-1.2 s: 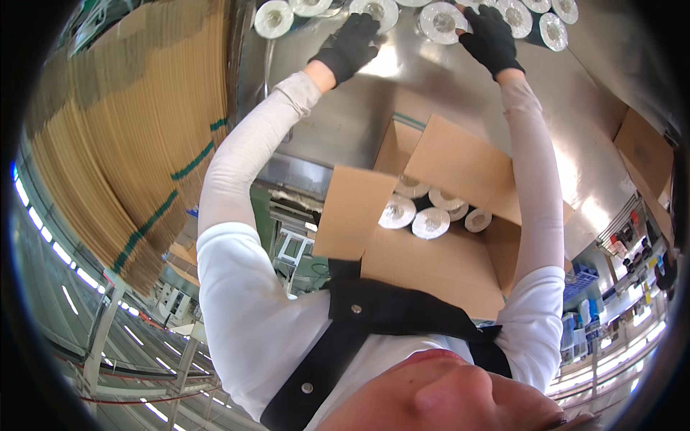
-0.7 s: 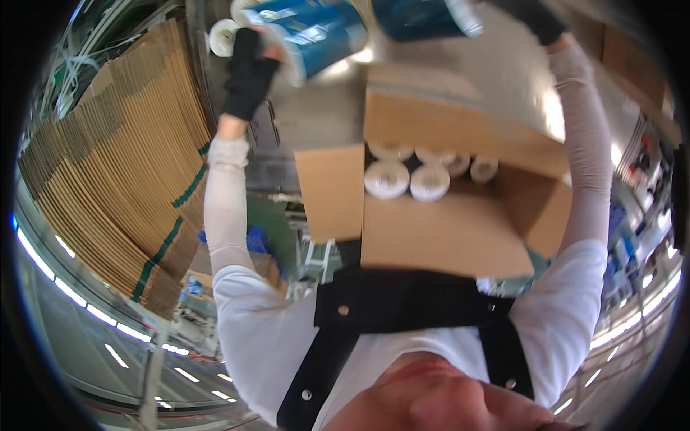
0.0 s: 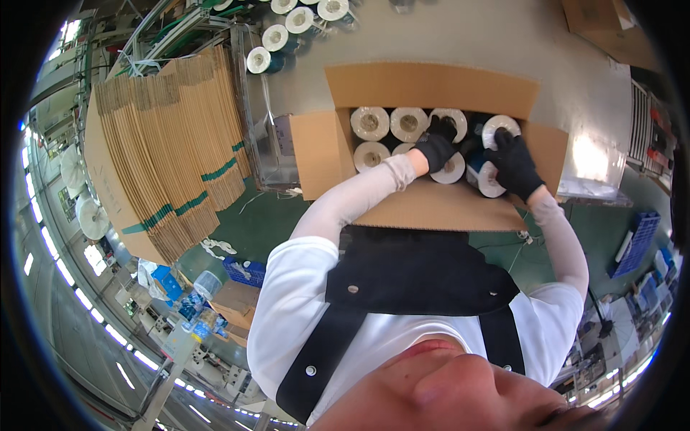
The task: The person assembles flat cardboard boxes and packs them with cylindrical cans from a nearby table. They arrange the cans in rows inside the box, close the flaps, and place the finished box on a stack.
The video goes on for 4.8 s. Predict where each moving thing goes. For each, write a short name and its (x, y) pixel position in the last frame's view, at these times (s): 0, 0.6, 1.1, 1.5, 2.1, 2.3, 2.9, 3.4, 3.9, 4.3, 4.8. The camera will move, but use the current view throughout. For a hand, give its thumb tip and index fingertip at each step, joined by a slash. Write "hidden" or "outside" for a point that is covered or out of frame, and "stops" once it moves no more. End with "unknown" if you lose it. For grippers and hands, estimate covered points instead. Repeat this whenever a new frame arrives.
pair of blue wrapped rolls: (495, 156) (485, 145) stops
pair of blue wrapped rolls: hidden (332, 2) (338, 8) (302, 38) (360, 135) stops
pair of blue wrapped rolls: hidden outside (435, 19) (489, 44) (447, 196) (449, 205) (439, 221) (438, 133) (407, 135) stops
blue wrapped roll: hidden hidden outside outside (430, 100) (420, 122) (363, 186) (315, 110) (285, 111) (333, 70) (346, 69)
pair of blue wrapped rolls: hidden hidden hidden hidden hidden hidden hidden hidden hidden (341, 20) (358, 22)
left hand: (450, 152)/(459, 141) (319, 38)/(312, 30) (333, 12)/outside (258, 48)/(254, 25) (366, 142)/(376, 121) (401, 153)/(396, 91) (340, 222)/(388, 156) (280, 137)/(295, 111) (267, 126)/(268, 114) (336, 80)/(326, 54) (334, 62)/(334, 48)
right hand: (498, 174)/(491, 159) outside (449, 9)/(452, 5) (521, 34)/(508, 0) (480, 220)/(478, 187) (474, 229)/(467, 203) (463, 246)/(458, 228) (464, 136)/(453, 115) (410, 143)/(391, 123) (376, 39)/(374, 33) (365, 28)/(354, 19)

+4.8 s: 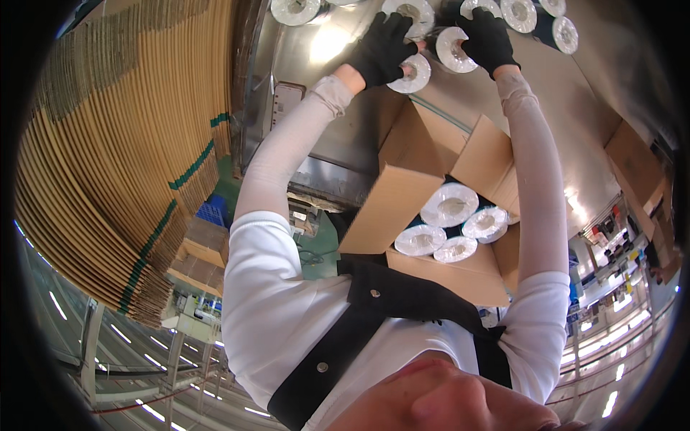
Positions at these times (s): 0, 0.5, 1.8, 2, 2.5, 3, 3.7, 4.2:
open cardboard box: (453, 221) (453, 221) (477, 236) (479, 250) (492, 237) (507, 293) (478, 316) hidden
blue wrapped roll: (409, 72) (396, 25) (475, 215) (475, 215) hidden hidden hidden hidden
blue wrapped roll: (408, 17) outside (501, 200) (501, 200) hidden hidden hidden hidden
pair of blue wrapped rolls: (466, 34) (604, 274) (512, 213) hidden hidden hidden hidden hidden
left hand: (406, 63)/(417, 46) (397, 44)/(377, 16) (403, 228)/(391, 194) (432, 255)/(420, 230) (400, 149)/(401, 137) (471, 248)/(473, 233) (345, 245)/(344, 228) (235, 242)/(235, 230)
right hand: (466, 43)/(460, 23) (591, 278)/(598, 260) (533, 234)/(545, 225) (512, 224)/(530, 219) (533, 243)/(529, 235) (463, 282)/(471, 279) (388, 262)/(394, 253) (215, 252)/(207, 246)

